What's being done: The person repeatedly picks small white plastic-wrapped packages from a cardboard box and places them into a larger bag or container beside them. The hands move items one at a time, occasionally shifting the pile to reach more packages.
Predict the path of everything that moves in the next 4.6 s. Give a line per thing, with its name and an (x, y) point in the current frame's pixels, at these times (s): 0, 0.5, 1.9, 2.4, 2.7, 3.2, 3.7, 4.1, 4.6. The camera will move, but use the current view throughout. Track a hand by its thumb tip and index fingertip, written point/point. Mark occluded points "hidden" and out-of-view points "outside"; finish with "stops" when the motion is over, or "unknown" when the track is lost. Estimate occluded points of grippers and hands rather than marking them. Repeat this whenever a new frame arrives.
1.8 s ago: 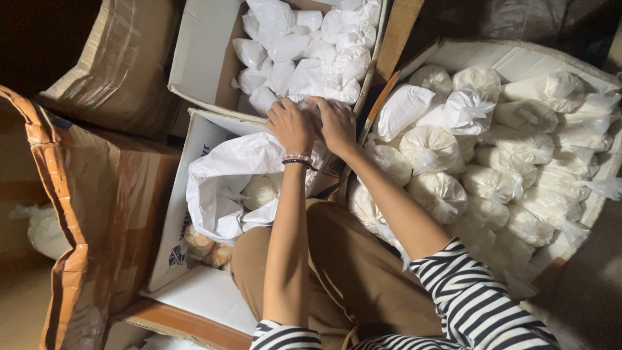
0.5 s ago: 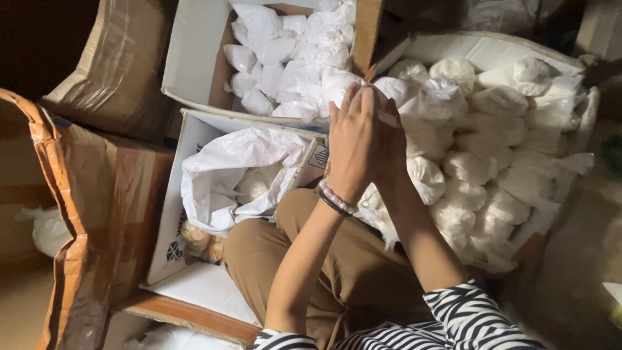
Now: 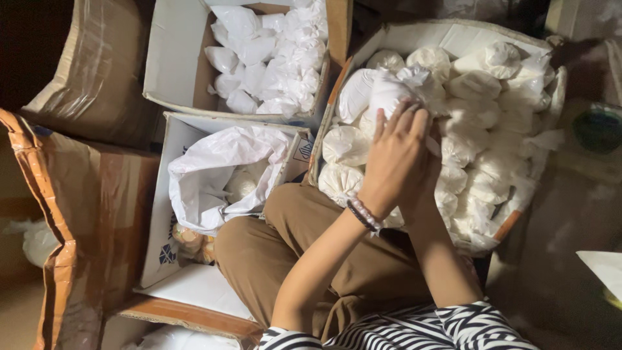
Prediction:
small white plastic-wrapped package: (390, 99) (438, 109) (446, 107) stops
left hand: (421, 141)/(421, 112) (468, 153)/(461, 125) (318, 95)/(313, 81) (274, 76)/(270, 64) (256, 79)/(254, 72) (255, 82)/(254, 79) (265, 93)/(264, 96) stops
right hand: (432, 132)/(417, 112) (472, 141)/(456, 116) (322, 74)/(307, 71) (271, 56)/(261, 61) (250, 55)/(246, 60) (224, 80)/(224, 78) (238, 98)/(235, 101) (271, 113)/(275, 111) (248, 105)/(247, 98)

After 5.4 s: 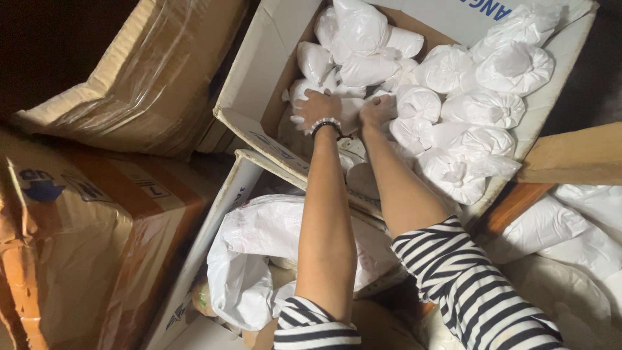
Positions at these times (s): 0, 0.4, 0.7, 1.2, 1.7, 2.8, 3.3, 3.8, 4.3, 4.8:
white package with knotted clear top: (358, 110) (360, 106) (361, 107) (365, 108) (373, 117) (416, 171) (471, 206) (572, 243) (605, 246) (606, 215)
left hand: (327, 86)/(307, 90) (349, 65)/(336, 83) (366, 68)/(348, 79) (381, 69)/(365, 72) (391, 81)/(375, 80) (470, 145)/(441, 150) (522, 195)/(504, 193) (594, 261)/(585, 227) (609, 277)/(615, 252) (556, 258)/(555, 240)
right hand: (377, 87)/(379, 85) (383, 81)/(374, 80) (377, 76)/(359, 78) (374, 72)/(346, 67) (392, 85)/(363, 73) (450, 128)/(417, 132) (471, 159)/(457, 144) (554, 216)/(530, 187) (569, 238)/(560, 210) (508, 206)/(515, 210)

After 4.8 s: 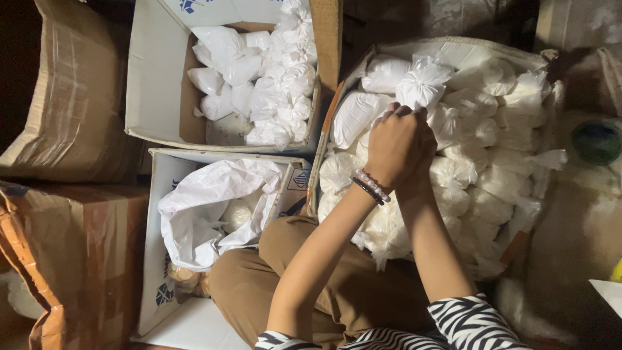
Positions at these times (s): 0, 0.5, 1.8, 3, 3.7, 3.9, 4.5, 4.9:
white package with knotted clear top: (420, 87) (424, 101) stops
left hand: (420, 135)/(414, 123) (394, 121)/(387, 114) (271, 78)/(272, 78) (255, 59)/(258, 64) (252, 61)/(259, 68) (256, 59)/(260, 71) (252, 61)/(255, 72) (229, 64)/(257, 70)
right hand: (398, 120)/(406, 122) (396, 121)/(398, 115) (278, 71)/(265, 75) (257, 50)/(257, 47) (230, 50)/(243, 9) (244, 47)/(253, 16) (243, 51)/(249, 51) (239, 29)/(241, 36)

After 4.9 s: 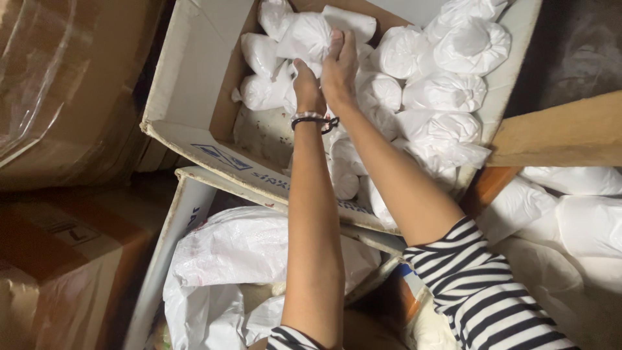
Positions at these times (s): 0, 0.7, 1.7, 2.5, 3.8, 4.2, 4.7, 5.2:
plump white package with pointed corners: (308, 38) (308, 67) (341, 87) (373, 126) (546, 191) (556, 190) (569, 222) (569, 222)
left hand: (289, 40)/(316, 57) (300, 40)/(316, 61) (330, 64)/(340, 74) (352, 103)/(361, 103) (491, 168)/(474, 162) (501, 166)/(493, 151) (467, 149)/(468, 137) (387, 112)/(401, 122)
right hand: (336, 5)/(330, 14) (356, 39)/(342, 45) (353, 63)/(346, 73) (381, 103)/(367, 97) (523, 196)/(553, 169) (522, 197)/(543, 167) (484, 176)/(489, 144) (391, 142)/(398, 109)

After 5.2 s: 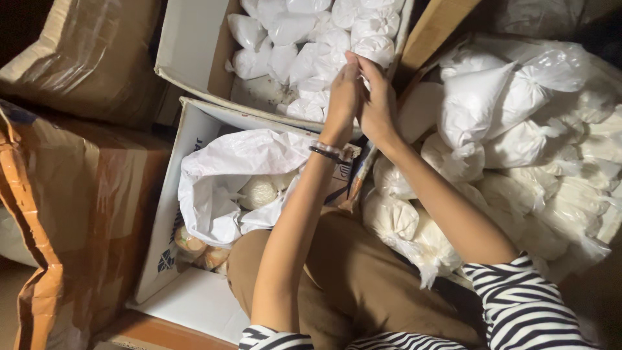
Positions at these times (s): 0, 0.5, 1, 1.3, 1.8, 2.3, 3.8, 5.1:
left hand: (351, 63)/(366, 73) (294, 47)/(312, 52) (293, 33)/(294, 45) (301, 32)/(298, 45) (306, 58)/(302, 62) (302, 68)/(302, 71) (308, 48)/(293, 46) (291, 39)/(301, 45)
right hand: (350, 80)/(351, 52) (298, 71)/(296, 49) (271, 57)/(276, 39) (271, 34)/(271, 36) (300, 58)/(307, 36) (316, 74)/(320, 37) (305, 37)/(311, 44) (311, 34)/(298, 39)

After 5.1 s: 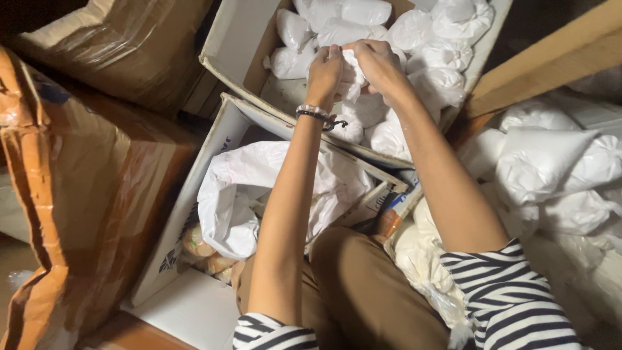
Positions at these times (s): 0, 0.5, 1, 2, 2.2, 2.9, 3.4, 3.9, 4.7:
small white plastic-wrapped package: (351, 73) (375, 91) (425, 121) (543, 173) (550, 178) (543, 187) (557, 195) (557, 195) hidden
left hand: (334, 46)/(343, 53) (356, 50)/(368, 62) (408, 85)/(415, 89) (541, 190)/(536, 155) (555, 205)/(557, 180) (556, 193)/(554, 170) (518, 157)/(515, 131) (432, 110)/(415, 89) (405, 96)/(376, 80)
right hand: (359, 46)/(343, 48) (391, 55)/(374, 60) (436, 84)/(420, 95) (553, 179)/(559, 159) (565, 190)/(561, 169) (541, 170)/(540, 162) (508, 137)/(498, 123) (411, 119)/(415, 97) (380, 122)/(371, 80)

